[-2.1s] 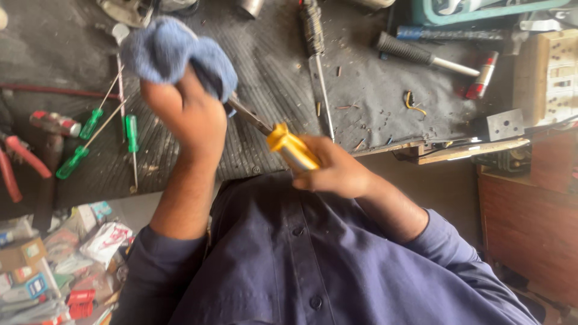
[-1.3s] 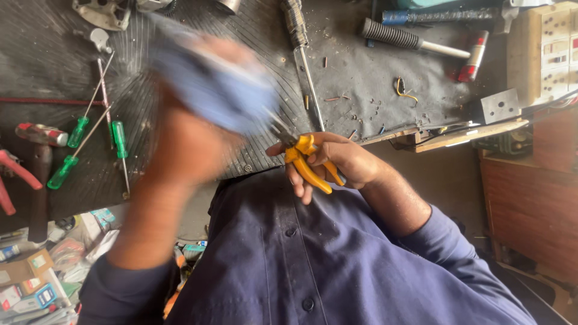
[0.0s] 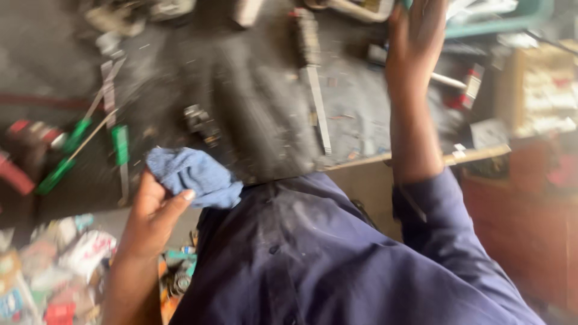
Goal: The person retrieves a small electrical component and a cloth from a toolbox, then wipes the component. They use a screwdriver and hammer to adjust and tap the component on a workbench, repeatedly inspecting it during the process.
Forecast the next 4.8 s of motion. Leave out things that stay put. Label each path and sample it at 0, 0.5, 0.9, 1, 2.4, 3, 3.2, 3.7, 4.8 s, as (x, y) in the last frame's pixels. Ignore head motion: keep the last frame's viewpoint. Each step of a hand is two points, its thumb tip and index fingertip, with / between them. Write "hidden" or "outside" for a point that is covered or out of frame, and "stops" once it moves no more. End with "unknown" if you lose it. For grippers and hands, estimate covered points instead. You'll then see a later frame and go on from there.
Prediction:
blue cloth: (194, 178) (105, 243) (1, 275) outside (87, 164) (174, 169) (207, 177) (222, 167) (164, 135)
green bent-tip screwdriver: (121, 158) (121, 158) (126, 158) (137, 163) (186, 166) (205, 168) (236, 163) (264, 153) (327, 122)
long green screwdriver: (74, 155) (74, 155) (74, 155) (74, 155) (108, 135) (175, 128) (231, 143) (224, 150) (254, 122)
left hand: (189, 194)/(182, 156) (90, 238)/(91, 203) (11, 278)/(16, 254) (12, 278)/(16, 260) (111, 179)/(101, 179) (175, 169)/(183, 172) (202, 177)/(206, 182) (225, 156)/(237, 140) (100, 122)/(117, 140)
right hand: (382, 27)/outside (187, 144)/(173, 134) (136, 158)/(114, 150) (148, 150)/(133, 142) (166, 178)/(169, 187) (185, 176)/(189, 170) (210, 163)/(208, 156) (222, 163)/(234, 156) (311, 110)/(307, 104)

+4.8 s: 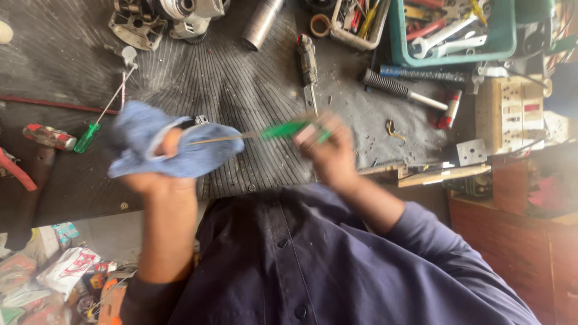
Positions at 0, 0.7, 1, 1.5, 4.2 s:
blue cloth: (172, 144) (134, 189) (121, 196) (116, 203) (135, 123)
green bent-tip screwdriver: (323, 136) (208, 140) (150, 142) (64, 144) hidden
left hand: (114, 129)/(128, 147) (71, 196)/(115, 197) (74, 215)/(88, 182) (107, 213)/(86, 196) (228, 209)/(244, 208)

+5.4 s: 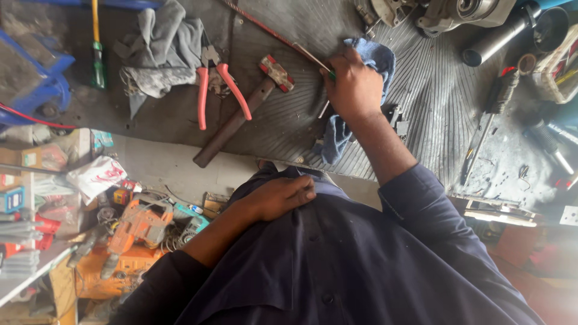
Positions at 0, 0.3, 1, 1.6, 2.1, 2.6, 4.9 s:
blue cloth: (372, 72) (372, 72) (388, 123) (421, 188) (525, 183) (538, 201) hidden
green bent-tip screwdriver: (318, 63) (377, 82) (453, 235) (497, 221) (533, 213) (572, 204) (542, 216)
red T-handle wrench: (275, 35) (312, 34) (410, 178) (446, 211) (500, 132) outside hidden
left hand: (313, 193)/(310, 191) (316, 180)/(314, 165) (388, 142)/(388, 134) (411, 193)/(410, 169) (512, 172)/(515, 162) (531, 202)/(530, 186) unknown
right hand: (322, 69)/(330, 62) (368, 92)/(377, 91) (434, 239)/(423, 227) (488, 228)/(477, 237) (539, 204)/(517, 206) (568, 197)/(559, 197) (529, 214)/(518, 207)

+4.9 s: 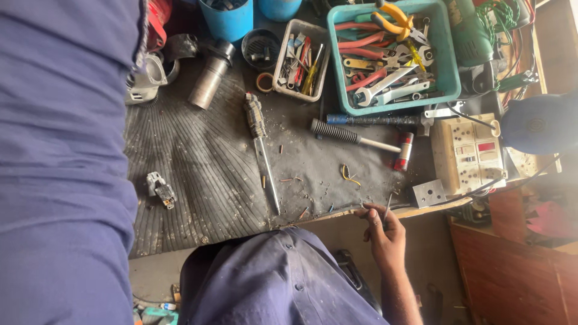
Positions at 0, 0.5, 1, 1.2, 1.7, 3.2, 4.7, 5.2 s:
blue cloth: hidden hidden hidden (228, 157) outside outside (228, 183) (218, 193)
green bent-tip screwdriver: (387, 208) (374, 203) (345, 172) (333, 159) hidden (178, 241) hidden hidden
green screwdriver with yellow shaft: outside outside outside outside outside (93, 220) hidden hidden
right hand: (372, 211)/(365, 206) (359, 202)/(353, 197) (335, 195)/(332, 189) (317, 174)/(309, 170) (222, 164)/(222, 167) (109, 275)/(124, 259) unknown

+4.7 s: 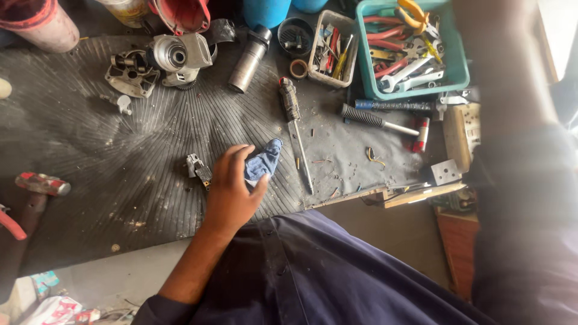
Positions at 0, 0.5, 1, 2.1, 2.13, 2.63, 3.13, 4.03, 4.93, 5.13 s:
blue cloth: (263, 162) (254, 172) (254, 172) (254, 172) (254, 172) (254, 172) (254, 172) (274, 158) (335, 143) (337, 140)
green bent-tip screwdriver: hidden hidden hidden (175, 168) (175, 168) (175, 168) (175, 168) (176, 160) (217, 167) (163, 162)
left hand: (266, 176)/(249, 148) (213, 196)/(198, 179) (213, 193)/(207, 182) outside outside unknown

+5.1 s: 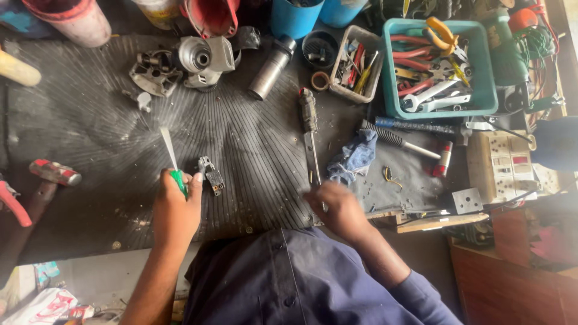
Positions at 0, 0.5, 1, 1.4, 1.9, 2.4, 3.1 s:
green bent-tip screwdriver: (174, 166) (189, 148) (251, 214) (269, 236) (269, 243) (267, 237) (263, 245)
small black and grey electrical switch: (211, 175) (225, 176) (306, 205) (314, 200) (321, 192) (327, 194) (325, 209)
left hand: (202, 178)/(186, 181) (222, 167)/(202, 165) (279, 215)/(273, 202) (275, 250)/(276, 222) (276, 255)/(276, 234) (265, 249)/(269, 232) (265, 255)/(268, 237)
right hand: (306, 202)/(305, 194) (287, 220)/(285, 212) (315, 183)/(289, 187) (326, 177)/(304, 169) (335, 170)/(304, 153) (371, 174)/(306, 155) (394, 221)/(300, 165)

